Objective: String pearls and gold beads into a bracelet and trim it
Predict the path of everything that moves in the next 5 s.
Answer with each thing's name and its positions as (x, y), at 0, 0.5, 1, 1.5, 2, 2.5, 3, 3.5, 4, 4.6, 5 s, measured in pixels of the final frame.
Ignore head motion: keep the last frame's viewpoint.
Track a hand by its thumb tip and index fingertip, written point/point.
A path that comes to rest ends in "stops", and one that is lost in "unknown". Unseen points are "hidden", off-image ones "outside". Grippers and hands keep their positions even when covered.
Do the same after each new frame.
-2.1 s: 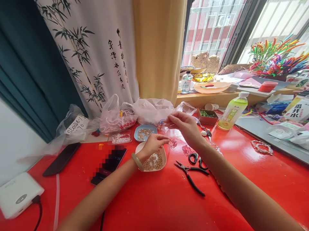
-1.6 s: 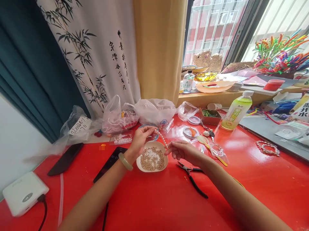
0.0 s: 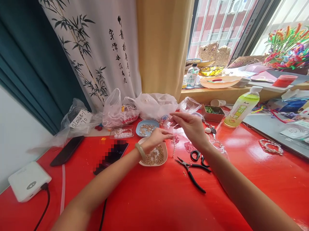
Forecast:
pearl and gold bead strand: (174, 146) (171, 143) (168, 142) (173, 138) (169, 136) (168, 138) (169, 139) (169, 139) (169, 140) (169, 138) (165, 145)
left hand: (176, 136)/(176, 137) (154, 141)/(156, 138) (156, 149)/(157, 145) (154, 151)/(154, 151) (152, 143)/(151, 144) (151, 142)/(150, 143) (151, 144)/(151, 143) (152, 145)/(152, 143) (154, 146)/(153, 143) (156, 142)/(158, 141) (156, 130)/(156, 132)
right hand: (174, 116)/(170, 115) (177, 124)/(179, 127) (169, 132)/(169, 134) (180, 129)/(180, 130) (159, 148)/(157, 149) (154, 152)/(153, 157) (157, 153)/(157, 159) (157, 153)/(158, 159) (159, 153)/(158, 158) (158, 147)/(159, 151) (166, 140)/(165, 143)

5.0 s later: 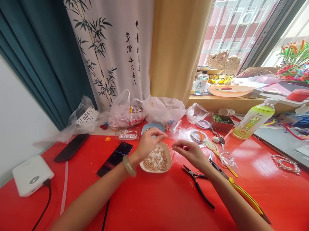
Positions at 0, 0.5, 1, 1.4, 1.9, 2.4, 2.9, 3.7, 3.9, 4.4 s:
pearl and gold bead strand: (173, 151) (179, 149) (181, 151) (178, 152) (189, 153) (200, 150) (191, 149) (180, 153) (178, 151) (180, 146)
left hand: (166, 135)/(165, 137) (148, 127)/(148, 128) (153, 132)/(152, 133) (171, 147)/(172, 147) (163, 145)/(164, 145) (157, 169)/(160, 165) (158, 167)/(157, 168) (146, 151)/(149, 151) (150, 150)/(152, 151) (149, 149)/(149, 151)
right hand: (174, 147)/(173, 150) (183, 143)/(180, 150) (192, 139)/(192, 145) (175, 151)/(169, 144) (200, 133)/(198, 131) (207, 134)/(203, 131) (209, 131)/(206, 128) (183, 141)/(181, 141) (177, 144)/(175, 144) (171, 150)/(169, 150)

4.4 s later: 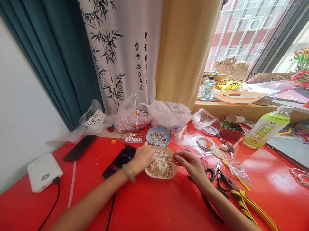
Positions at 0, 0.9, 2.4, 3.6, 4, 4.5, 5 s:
pearl and gold bead strand: (185, 152) (190, 157) (191, 158) (189, 154) (188, 157) (188, 155) (192, 157)
left hand: (154, 153)/(153, 156) (167, 155)/(166, 154) (168, 158)/(166, 156) (161, 153)/(161, 151) (156, 155)/(159, 155) (159, 162)/(163, 160) (162, 165)/(162, 164)
right hand: (176, 156)/(174, 156) (170, 162)/(171, 166) (169, 163)/(170, 168) (173, 158)/(170, 157) (185, 150)/(184, 151) (191, 146)/(190, 146) (197, 143)/(196, 145)

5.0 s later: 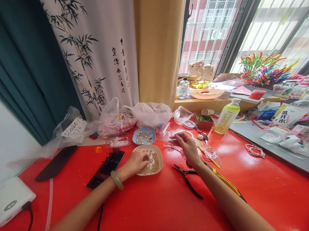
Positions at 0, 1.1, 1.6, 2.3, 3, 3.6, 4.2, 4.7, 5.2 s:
pearl and gold bead strand: (173, 148) (167, 146) (167, 147) (165, 147) (166, 147) (166, 147) (168, 147) (167, 150) (171, 150)
left hand: (149, 161)/(149, 161) (140, 151)/(145, 151) (142, 154)/(146, 154) (142, 155)/(147, 155) (141, 153)/(146, 154) (143, 153)/(147, 154) (144, 155)/(145, 156) (147, 153)/(147, 154) (151, 153)/(151, 152)
right hand: (176, 135)/(175, 137) (170, 138)/(169, 140) (169, 139)/(169, 141) (168, 141)/(168, 142) (168, 141)/(168, 143) (167, 143)/(166, 145) (169, 141)/(168, 142) (169, 140)/(168, 142) (157, 158)/(159, 162)

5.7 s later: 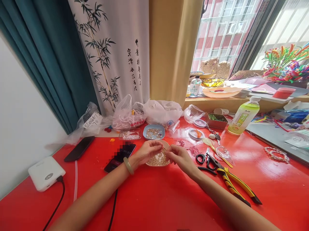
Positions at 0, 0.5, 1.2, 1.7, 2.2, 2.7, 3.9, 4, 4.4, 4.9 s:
pearl and gold bead strand: (182, 145) (181, 145) (182, 144) (178, 146) (175, 148) (175, 148) (183, 147) stops
left hand: (162, 147)/(162, 146) (163, 148)/(162, 147) (157, 146)/(157, 143) (145, 150)/(147, 150) (144, 151)/(146, 154) (144, 151)/(146, 153) (162, 149)/(161, 148) (162, 150)/(161, 148) stops
right hand: (168, 155)/(168, 158) (168, 154)/(168, 157) (167, 148)/(167, 147) (169, 146)/(169, 148) (173, 142)/(172, 144) (176, 139)/(174, 141) (164, 154)/(165, 159) (164, 154)/(165, 159) (166, 155)/(166, 159) (163, 152)/(164, 153)

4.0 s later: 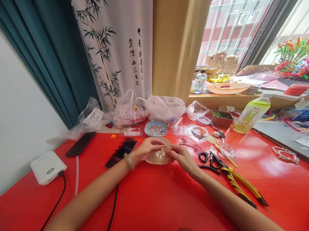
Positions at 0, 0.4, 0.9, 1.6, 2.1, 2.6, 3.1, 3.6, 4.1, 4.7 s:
pearl and gold bead strand: (186, 145) (186, 145) (186, 145) (185, 144) (186, 142) (186, 141) (188, 141) (188, 141) (183, 139) (180, 140)
black smartphone with lit screen and charging cable: (121, 153) (121, 153) (121, 153) (121, 153) (121, 153) (123, 153) (119, 154) (99, 149) (94, 152) (94, 152)
left hand: (165, 147)/(164, 145) (165, 148)/(164, 146) (166, 149)/(165, 147) (166, 148)/(169, 148) (164, 143)/(167, 143) (128, 157)/(122, 142) (120, 158)/(113, 142) (100, 152)/(92, 139) (158, 157)/(160, 153) (164, 144)/(164, 145)
right hand: (167, 152)/(168, 157) (168, 153)/(169, 157) (165, 150)/(166, 151) (167, 151)/(165, 151) (172, 149)/(170, 151) (174, 145)/(172, 148) (174, 145)/(171, 148) (174, 145)/(172, 147) (176, 140)/(174, 143) (176, 138)/(175, 141)

